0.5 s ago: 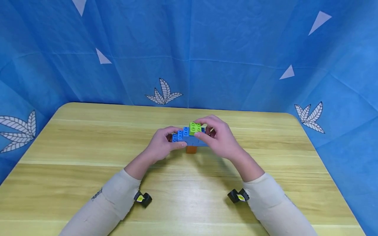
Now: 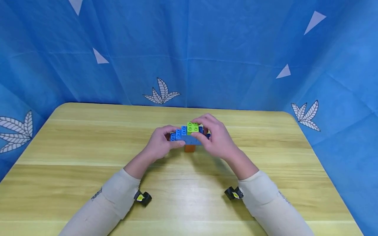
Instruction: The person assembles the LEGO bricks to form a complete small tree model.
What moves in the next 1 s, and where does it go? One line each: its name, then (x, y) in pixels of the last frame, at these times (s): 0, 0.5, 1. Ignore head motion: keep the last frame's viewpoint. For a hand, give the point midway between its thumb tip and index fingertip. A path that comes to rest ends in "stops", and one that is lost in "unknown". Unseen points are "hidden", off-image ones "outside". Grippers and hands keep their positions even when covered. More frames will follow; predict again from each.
lime green square brick: (193, 128) (193, 128) (190, 116)
blue and brown LEGO tree model: (190, 140) (190, 140) (189, 132)
left hand: (186, 136) (182, 137) (177, 131)
right hand: (192, 128) (204, 137) (206, 131)

